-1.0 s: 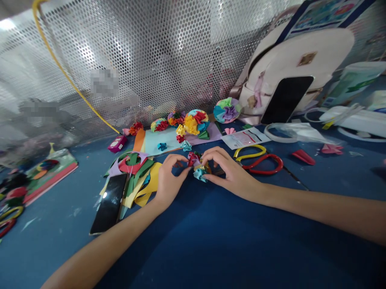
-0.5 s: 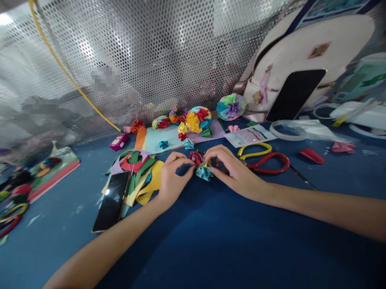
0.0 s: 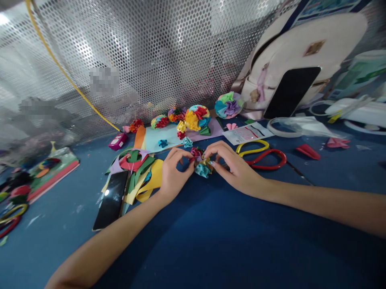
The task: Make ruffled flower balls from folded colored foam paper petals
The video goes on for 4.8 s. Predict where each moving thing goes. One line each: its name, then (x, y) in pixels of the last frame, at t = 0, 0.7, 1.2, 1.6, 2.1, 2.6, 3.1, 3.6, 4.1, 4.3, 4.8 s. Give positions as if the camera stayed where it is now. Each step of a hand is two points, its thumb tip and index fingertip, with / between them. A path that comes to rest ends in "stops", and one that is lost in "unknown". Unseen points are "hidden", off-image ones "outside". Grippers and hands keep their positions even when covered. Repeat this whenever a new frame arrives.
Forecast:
multicolored ruffled flower ball: (201, 163) (202, 165) (202, 163) (202, 162) (202, 163) (204, 165) (205, 169) (205, 170) (206, 177) (207, 180) (208, 182)
left hand: (192, 161)/(194, 160) (194, 163)/(198, 162) (194, 162)/(197, 162) (196, 162)/(199, 163) (195, 163)/(198, 164) (194, 167)/(197, 168) (194, 166)/(196, 166) (195, 168)/(201, 169) (198, 173)/(203, 173) (200, 173)/(204, 171) (200, 174)/(206, 174)
right hand: (212, 162)/(205, 161) (201, 163)/(206, 161) (200, 167)/(208, 165) (203, 161)/(207, 167) (201, 161)/(207, 164) (226, 140)/(220, 149) (211, 167)/(209, 165) (207, 170)/(207, 166) (208, 172)/(208, 171) stops

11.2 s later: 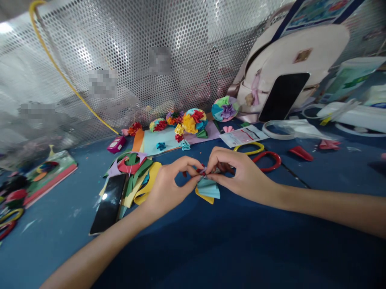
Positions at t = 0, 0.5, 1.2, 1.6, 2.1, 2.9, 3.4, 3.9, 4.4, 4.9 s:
multicolored ruffled flower ball: (207, 185) (208, 187) (206, 188) (201, 182) (200, 184) (202, 185) (201, 188) (200, 189) (200, 190) (199, 198)
left hand: (196, 175)/(202, 171) (197, 177)/(206, 174) (198, 179)/(202, 171) (194, 173)/(198, 177) (193, 176)/(198, 178) (199, 174)/(202, 183) stops
right hand: (206, 173)/(210, 175) (207, 176)/(211, 176) (205, 176)/(210, 177) (214, 155)/(214, 156) (219, 145)/(218, 148) (215, 163)/(215, 173) (212, 169)/(212, 179) (212, 167)/(209, 170) (210, 169)/(212, 171) (206, 174)/(206, 175)

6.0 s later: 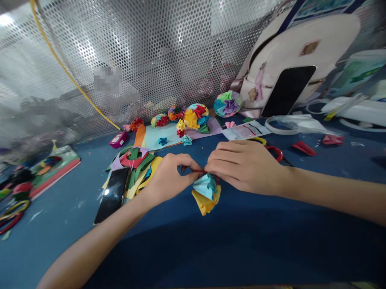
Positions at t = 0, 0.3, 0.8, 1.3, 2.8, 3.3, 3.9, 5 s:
multicolored ruffled flower ball: (206, 192) (206, 186) (206, 191) (207, 180) (191, 164) (191, 161) (186, 166) (184, 167)
sewing needle: hidden hidden hidden hidden (220, 194) (229, 200) stops
left hand: (199, 172)/(204, 176) (202, 172)/(203, 176) (197, 175)/(206, 179) (200, 169)/(205, 173) (177, 167)/(180, 164) (174, 165)/(175, 146) (182, 168)/(178, 149) (187, 171)/(185, 150)
right hand: (211, 165)/(210, 171) (210, 168)/(212, 171) (210, 172)/(211, 177) (213, 164)/(216, 173) (215, 175)/(222, 178) (211, 157)/(206, 157) (214, 161)/(195, 154) (215, 163)/(196, 155)

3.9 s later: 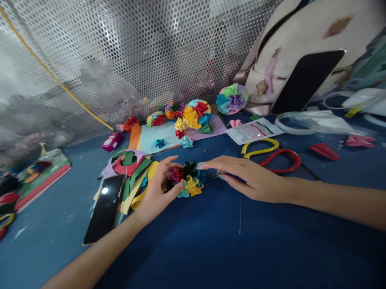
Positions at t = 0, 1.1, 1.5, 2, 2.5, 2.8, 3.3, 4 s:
multicolored ruffled flower ball: (187, 180) (185, 181) (192, 194) (192, 193) (194, 193) (198, 196) (199, 197) (178, 175)
left hand: (183, 181)/(177, 158) (189, 187)/(185, 160) (195, 218)/(202, 172) (206, 220)/(199, 165) (201, 197)/(199, 166) (210, 217)/(210, 175) (210, 218)/(209, 175) (176, 170)/(180, 156)
right hand: (222, 175)/(199, 167) (224, 177)/(200, 170) (226, 172)/(206, 164) (227, 171)/(206, 164) (227, 172)/(207, 168) stops

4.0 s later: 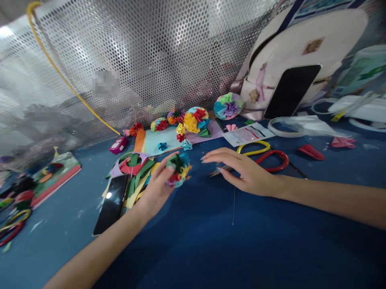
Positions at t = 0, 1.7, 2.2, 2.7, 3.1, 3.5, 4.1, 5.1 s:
multicolored ruffled flower ball: (178, 169) (187, 150) (196, 145) (205, 140) (213, 136) stops
light blue folded petal: (187, 145) (187, 145) (187, 145) (187, 145) (187, 145) (189, 145) (193, 158) (193, 158)
left hand: (176, 165)/(180, 155) (185, 127)/(197, 142) unknown
right hand: (221, 168)/(202, 164) (228, 152)/(218, 134) (231, 150)/(222, 134) (238, 150)/(229, 141) (236, 152)/(225, 154) (235, 159)/(223, 164) (234, 232)/(237, 229) (228, 200)/(227, 207)

